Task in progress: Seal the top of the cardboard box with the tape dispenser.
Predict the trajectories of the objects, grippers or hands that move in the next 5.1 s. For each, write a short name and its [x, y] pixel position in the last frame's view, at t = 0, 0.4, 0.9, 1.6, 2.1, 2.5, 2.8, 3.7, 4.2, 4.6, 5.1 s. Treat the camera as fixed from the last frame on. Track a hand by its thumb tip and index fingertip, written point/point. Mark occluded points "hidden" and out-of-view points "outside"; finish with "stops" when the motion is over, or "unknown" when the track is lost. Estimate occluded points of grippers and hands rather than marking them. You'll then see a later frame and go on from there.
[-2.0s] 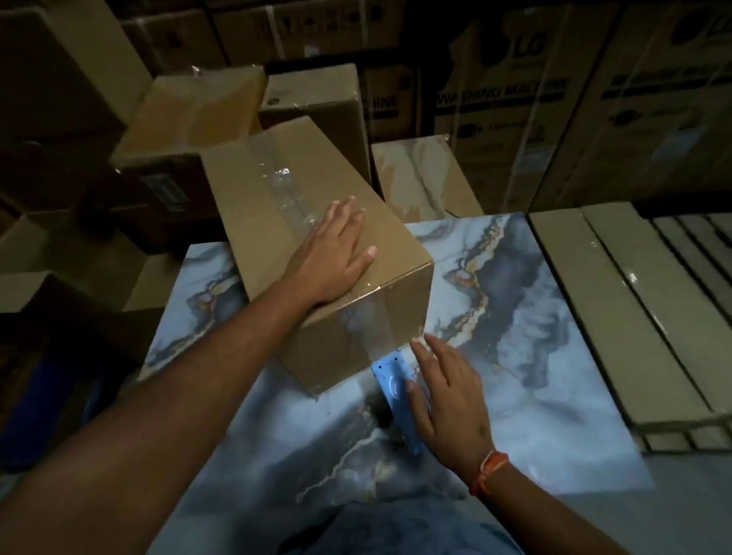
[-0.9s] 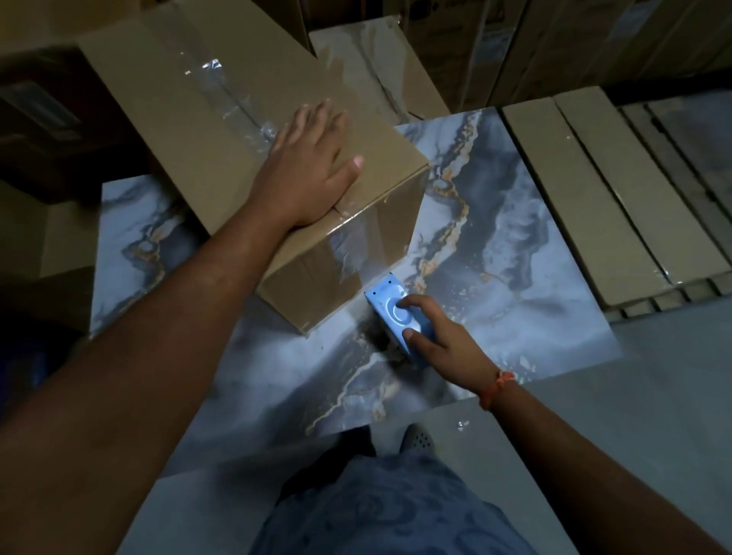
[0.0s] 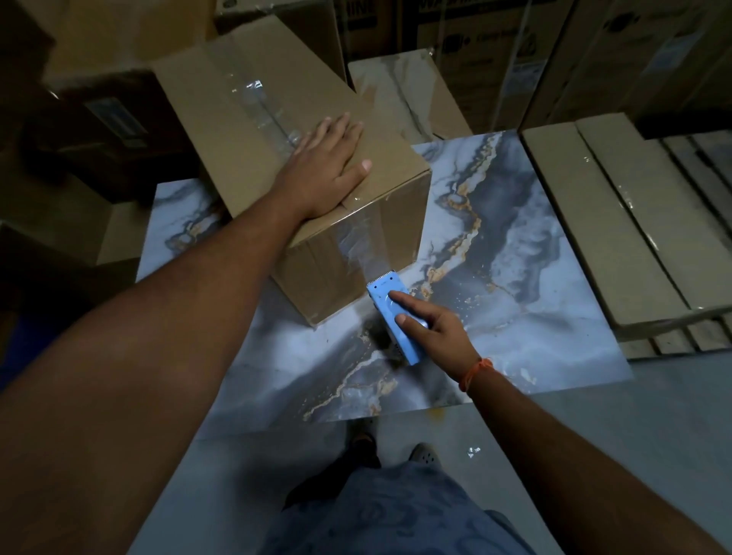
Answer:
blue tape dispenser: [396, 317] [414, 341] [422, 356] [405, 325] [415, 357] [449, 333] [481, 319] [474, 325] [484, 338] stops
right hand: [399, 319]/[393, 296] [416, 340]/[407, 315] [423, 341]/[413, 323] [402, 313]/[395, 302] [408, 329]/[402, 326] [437, 340]/[436, 316] [460, 337]/[452, 309] [464, 349]/[478, 313] [413, 298]/[418, 280] [331, 258]/[385, 238] [338, 268]/[377, 260]

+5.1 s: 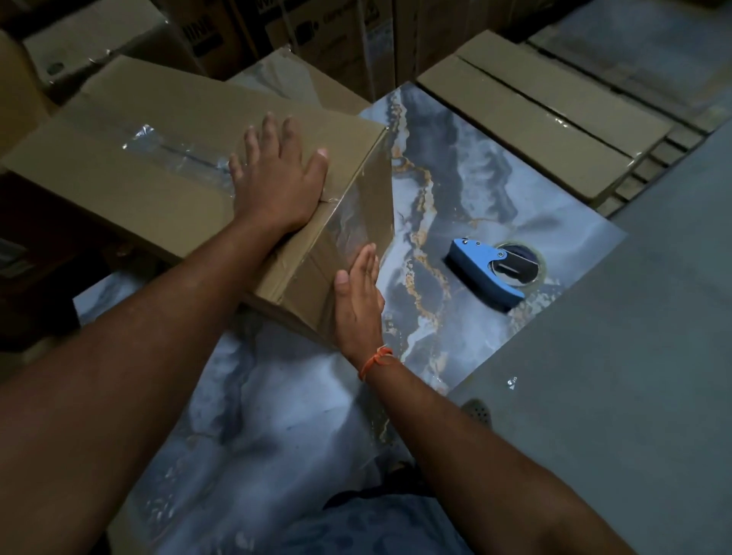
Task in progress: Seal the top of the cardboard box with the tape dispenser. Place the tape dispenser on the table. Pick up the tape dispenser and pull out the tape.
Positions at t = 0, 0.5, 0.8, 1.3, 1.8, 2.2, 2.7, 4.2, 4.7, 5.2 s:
blue tape dispenser: [494, 271] [494, 271] [494, 271] [494, 271] [494, 271] [482, 268] [482, 270] [450, 242] [467, 229] [450, 234]
left hand: [317, 149]/[286, 117] [329, 163]/[318, 120] [295, 202]/[317, 158] [287, 171]/[258, 134] [361, 219]/[322, 160] [411, 223]/[377, 183] [512, 277]/[501, 250] [483, 247]/[488, 224] [519, 224]/[524, 203] [499, 230]/[505, 207]
right hand: [343, 270]/[370, 247] [332, 249]/[364, 211] [340, 245]/[362, 220] [346, 266]/[364, 256] [445, 272]/[443, 251] [513, 296]/[506, 267] [524, 305]/[528, 279] [478, 187]/[470, 212] [505, 161]/[494, 178] [494, 165]/[480, 182]

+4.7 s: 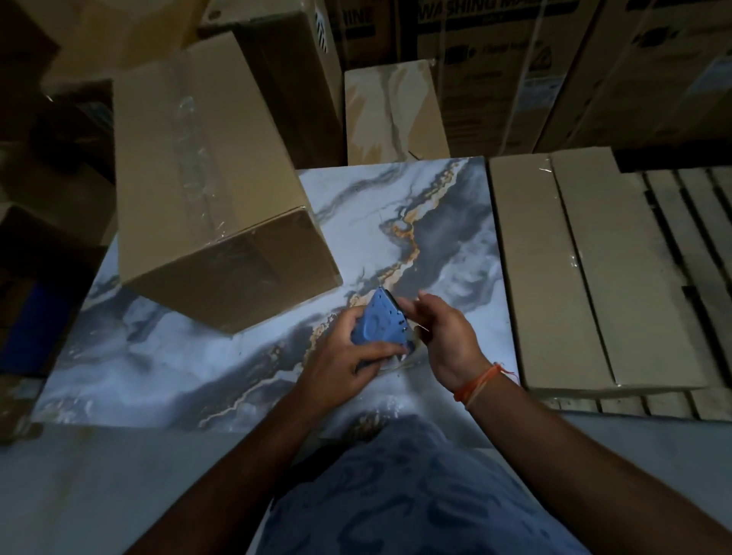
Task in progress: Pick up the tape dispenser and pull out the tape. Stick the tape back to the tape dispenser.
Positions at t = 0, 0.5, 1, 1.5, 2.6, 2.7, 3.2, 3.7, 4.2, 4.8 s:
blue tape dispenser: [382, 326] [368, 319] [354, 326] [358, 331] [366, 320] [369, 319] [374, 317] [382, 322] [406, 316] [396, 329]
left hand: [387, 357]/[403, 344] [374, 349]/[390, 335] [361, 357]/[374, 344] [369, 358]/[357, 323] [370, 346]/[359, 312] [374, 346]/[362, 314] [381, 342]/[366, 305] [389, 347]/[371, 314] [411, 331]/[417, 311] [399, 311]/[403, 297]
right hand: [418, 297]/[396, 304] [397, 294]/[380, 299] [388, 301]/[383, 312] [385, 306]/[382, 311] [462, 270]/[458, 280] [467, 270]/[464, 281] [482, 265]/[478, 275] [478, 266]/[474, 275] [459, 276]/[456, 273] [429, 328]/[418, 314]

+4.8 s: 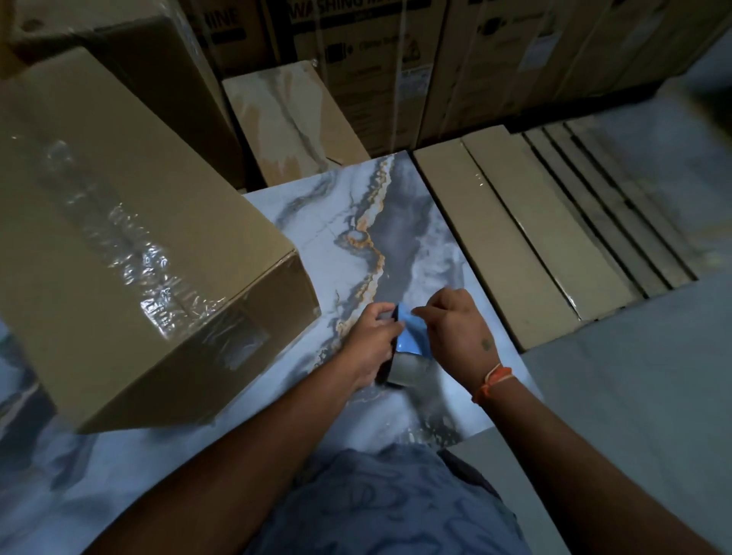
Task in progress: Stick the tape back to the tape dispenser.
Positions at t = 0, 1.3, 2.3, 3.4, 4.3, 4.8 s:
left hand: [401, 325]/[397, 309] [399, 303]/[399, 307] [394, 311]/[402, 295] [400, 315]/[402, 310] [415, 321]/[416, 322] [404, 332]/[407, 326]
right hand: [437, 331]/[423, 321] [429, 305]/[429, 306] [428, 296]/[439, 314] [417, 323]/[416, 309] [422, 325]/[414, 326] [424, 329]/[419, 326]

